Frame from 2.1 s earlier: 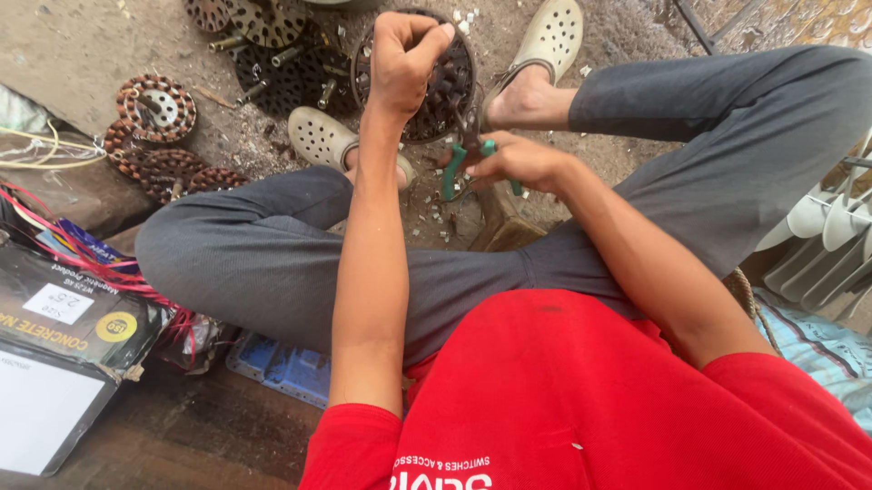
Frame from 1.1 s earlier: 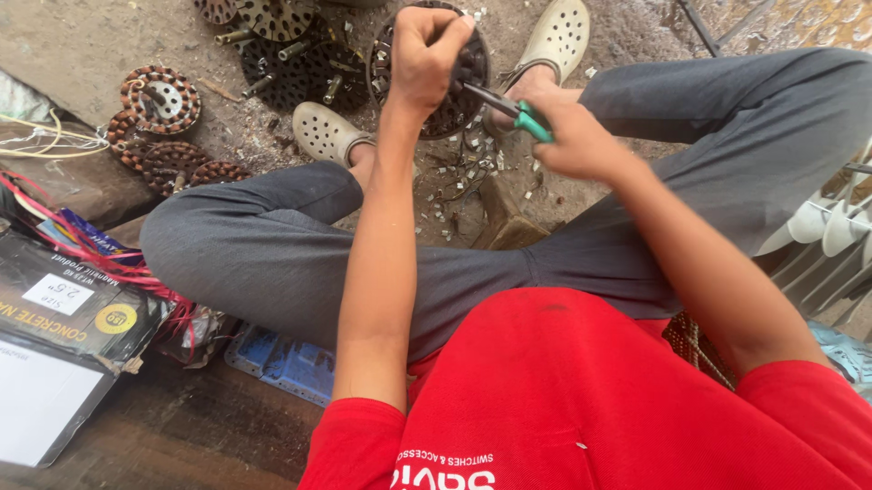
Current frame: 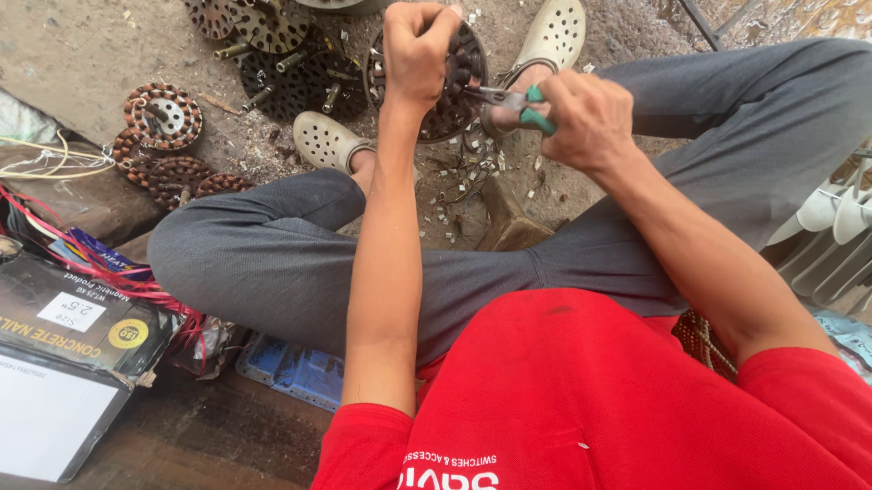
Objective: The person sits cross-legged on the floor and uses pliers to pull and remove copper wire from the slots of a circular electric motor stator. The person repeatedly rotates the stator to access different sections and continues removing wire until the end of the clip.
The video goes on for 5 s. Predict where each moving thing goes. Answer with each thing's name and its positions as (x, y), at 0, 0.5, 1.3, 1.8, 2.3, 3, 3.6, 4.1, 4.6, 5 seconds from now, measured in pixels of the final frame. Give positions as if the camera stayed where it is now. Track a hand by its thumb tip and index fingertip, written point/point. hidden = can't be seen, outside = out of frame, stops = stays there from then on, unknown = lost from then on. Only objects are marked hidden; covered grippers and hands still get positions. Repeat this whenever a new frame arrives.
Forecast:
green-handled needle-nose pliers: (520, 103) (516, 126) (514, 100) (556, 45) (542, 73) (524, 109) (523, 101) (530, 54) (524, 70) (523, 84)
left hand: (455, 11)/(432, 51) (468, 17)/(446, 56) (463, 13)/(447, 57) (464, 14)/(446, 58) (462, 24)/(443, 60) (451, 11)/(438, 53) (427, 8)/(432, 56) (453, 12)/(448, 62) (460, 47)/(430, 86) (462, 33)/(439, 73)
right hand: (550, 113)/(552, 106) (527, 144)/(498, 152) (522, 117)/(518, 89) (545, 109)/(525, 61) unknown

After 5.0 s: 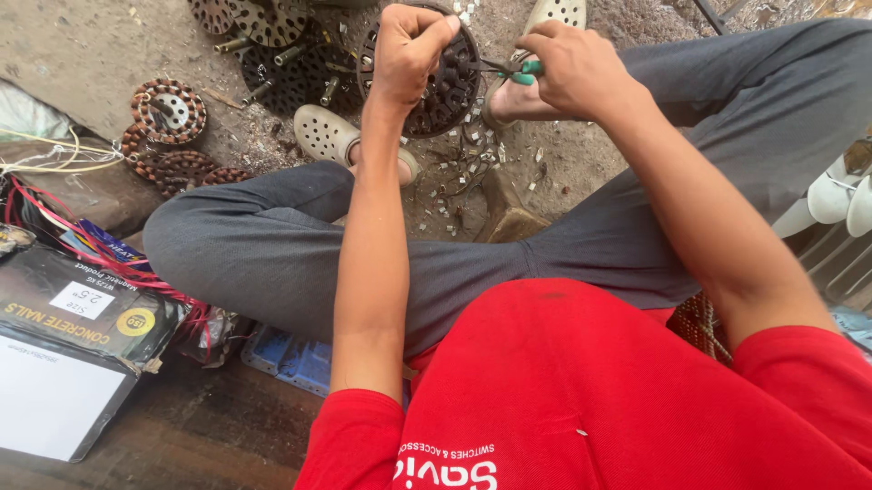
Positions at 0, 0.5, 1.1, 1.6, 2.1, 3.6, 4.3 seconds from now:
green-handled needle-nose pliers: (519, 72) (507, 99) (504, 125) (513, 112) (520, 97) (511, 99) (511, 82)
right hand: (528, 79)/(520, 52) (519, 125)/(513, 123) (504, 145)/(494, 151) (503, 143)/(491, 110) (533, 125)/(518, 94) (536, 142)/(528, 126) (526, 116)/(532, 79)

